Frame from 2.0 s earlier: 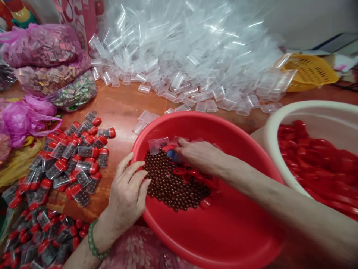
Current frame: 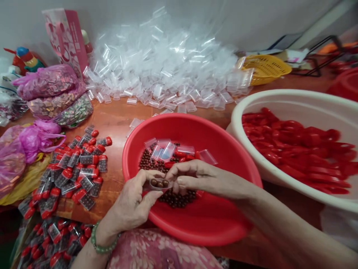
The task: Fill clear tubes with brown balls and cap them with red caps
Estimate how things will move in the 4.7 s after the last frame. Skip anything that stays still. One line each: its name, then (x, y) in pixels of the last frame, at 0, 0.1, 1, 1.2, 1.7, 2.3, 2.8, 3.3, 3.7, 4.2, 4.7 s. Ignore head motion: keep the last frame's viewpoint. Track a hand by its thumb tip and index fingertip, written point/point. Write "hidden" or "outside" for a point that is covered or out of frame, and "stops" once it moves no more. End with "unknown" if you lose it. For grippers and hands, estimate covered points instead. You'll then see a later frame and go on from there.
clear plastic tube: (158, 183) (159, 185) (158, 178) (147, 176) (148, 168) (148, 172) (153, 177) (140, 177) (138, 180) (145, 181) (144, 175)
red cap: hidden hidden hidden hidden hidden (178, 156) (173, 176) (154, 162) (138, 168) (146, 165) (147, 161)
left hand: (160, 192)/(165, 179) (162, 193)/(166, 184) (162, 183)/(160, 180) (156, 188)/(156, 178) (158, 176)/(160, 174) (165, 174)/(160, 172) (172, 179)/(166, 173) (173, 179)/(167, 174) (173, 195)/(169, 179) (139, 155)/(166, 178) (147, 156)/(169, 184)
right hand: (173, 182)/(168, 185) (178, 192)/(170, 183) (171, 191)/(187, 190) (181, 204)/(177, 198) (172, 165)/(168, 164) (179, 160)/(178, 154) (180, 180)/(168, 171) (175, 163)/(181, 158) (157, 165)/(159, 161) (153, 166)/(158, 165) (156, 165)/(152, 164)

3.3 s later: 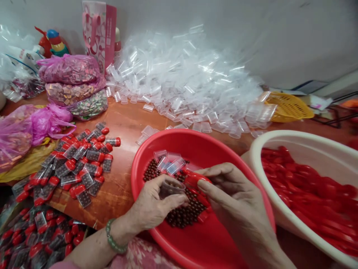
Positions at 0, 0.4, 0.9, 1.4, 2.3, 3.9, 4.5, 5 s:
clear plastic tube: (170, 191) (169, 194) (171, 195) (172, 191) (168, 193) hidden hidden (82, 167)
red cap: (196, 180) (174, 180) (176, 178) (178, 176) (174, 180) hidden hidden (85, 159)
left hand: (193, 198)/(183, 190) (189, 215)/(185, 196) (155, 163)/(181, 195) (166, 167)/(183, 201) (163, 165)/(183, 198) unknown
right hand: (197, 182)/(202, 178) (177, 180)/(177, 174) (172, 179)/(175, 179) (175, 179)/(170, 176) (164, 199)/(167, 173) unknown

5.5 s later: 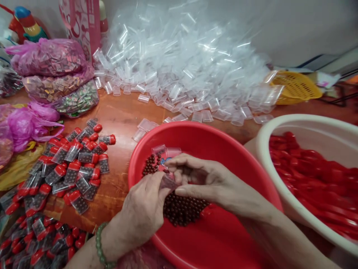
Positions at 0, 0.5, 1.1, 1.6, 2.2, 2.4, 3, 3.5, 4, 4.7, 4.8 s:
clear plastic tube: (168, 181) (177, 181) (177, 165) hidden hidden hidden (157, 208) (174, 199) (186, 206) (169, 183) (173, 185)
red plastic basin: (204, 200) (204, 200) (197, 194) (200, 196) (201, 194) (201, 195) (204, 191) (207, 202) stops
left hand: (164, 189)/(167, 175) (172, 176)/(172, 173) (153, 154)/(149, 145) (137, 168)/(143, 154) (138, 168)/(143, 155) (137, 168)/(144, 155) (138, 167)/(144, 155) (164, 194)/(167, 167) (199, 220)/(187, 174) (184, 191)/(175, 180) (190, 200)/(179, 183)
right hand: (171, 187)/(163, 168) (204, 192)/(172, 161) (175, 171)/(170, 159) (183, 156)/(180, 157) (177, 163)/(171, 163) (168, 170)/(165, 173) (162, 217)/(154, 215) (182, 217)/(163, 193) (211, 228)/(190, 205) (196, 209)/(181, 186) (197, 211)/(179, 188)

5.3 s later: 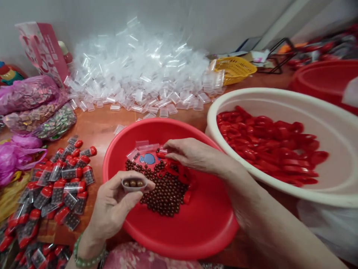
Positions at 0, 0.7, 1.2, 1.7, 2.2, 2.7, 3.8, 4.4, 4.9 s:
clear plastic tube: (134, 183) (128, 177) (122, 178) (119, 174) (121, 174) (120, 174) (130, 177) (134, 180) (129, 181)
red cap: hidden hidden (147, 163) (133, 177) (142, 177) (135, 172) (122, 170) (130, 171) (129, 170)
left hand: (139, 188)/(143, 177) (138, 177)/(137, 172) (134, 190)/(130, 167) (134, 175)/(128, 166) (135, 176)/(130, 172) (130, 176)/(131, 170) (139, 181)/(144, 175) (142, 184)/(146, 177) (141, 179)/(147, 175)
right hand: (165, 154)/(162, 155) (164, 176)/(156, 175) (147, 167)/(142, 162) (135, 176)/(138, 174) (148, 185)/(146, 176) (144, 174)/(127, 169) (131, 172)/(121, 171) (136, 173)/(127, 174) (129, 189)/(125, 165)

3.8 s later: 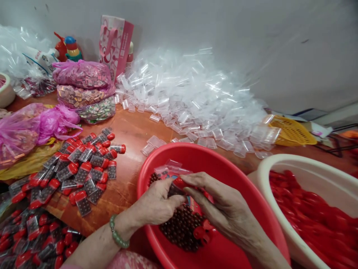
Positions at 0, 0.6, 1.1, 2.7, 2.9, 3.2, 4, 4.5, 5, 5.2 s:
clear plastic tube: (175, 191) (181, 196) (178, 195) (95, 179) hidden hidden hidden hidden hidden hidden
red cap: (180, 182) (185, 186) (181, 185) (104, 175) hidden hidden hidden hidden hidden hidden
clear plastic tube: hidden hidden hidden hidden hidden hidden hidden (190, 189) (194, 192) (196, 181)
clear plastic tube: hidden hidden hidden hidden hidden hidden hidden (170, 187) (166, 180) (163, 182)
left hand: (187, 200)/(194, 196) (188, 204)/(191, 198) (205, 202)/(201, 198) (94, 172)/(110, 175) (60, 161)/(67, 161) (80, 162)/(87, 149) (169, 187)/(174, 180) (194, 195)/(184, 175) (173, 177)/(171, 160) (170, 180)/(169, 158)
right hand: (188, 188)/(180, 183) (191, 192)/(183, 188) (175, 203)/(178, 178) unknown

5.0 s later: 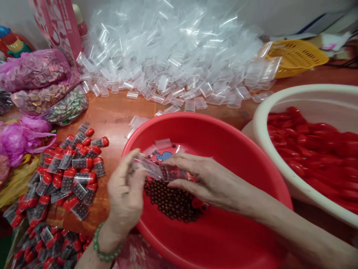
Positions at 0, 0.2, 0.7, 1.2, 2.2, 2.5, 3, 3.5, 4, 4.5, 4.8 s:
clear plastic tube: (175, 173) (181, 157) hidden hidden (180, 207) (171, 206) (163, 199) (158, 211) (151, 194) (161, 202) (157, 199)
red cap: hidden hidden hidden hidden hidden hidden hidden hidden hidden (190, 165) (194, 181)
left hand: (141, 169)/(138, 150) (138, 174)/(131, 149) (142, 173)/(135, 150) (144, 172)/(133, 149) (189, 218)/(201, 207) (188, 219)/(183, 212) (176, 209)/(171, 197) (163, 225)/(168, 217) (160, 204)/(164, 196) (179, 218)/(176, 199) (174, 213)/(171, 196)
right hand: (170, 181)/(162, 170) (177, 163)/(169, 155) (167, 159)/(168, 161) (158, 203)/(149, 206) (188, 221)/(169, 192) (186, 221)/(185, 212) (195, 213)/(182, 198) (190, 166)/(186, 167) (177, 171)/(173, 171) (192, 165)/(192, 158) (196, 187)/(192, 180)

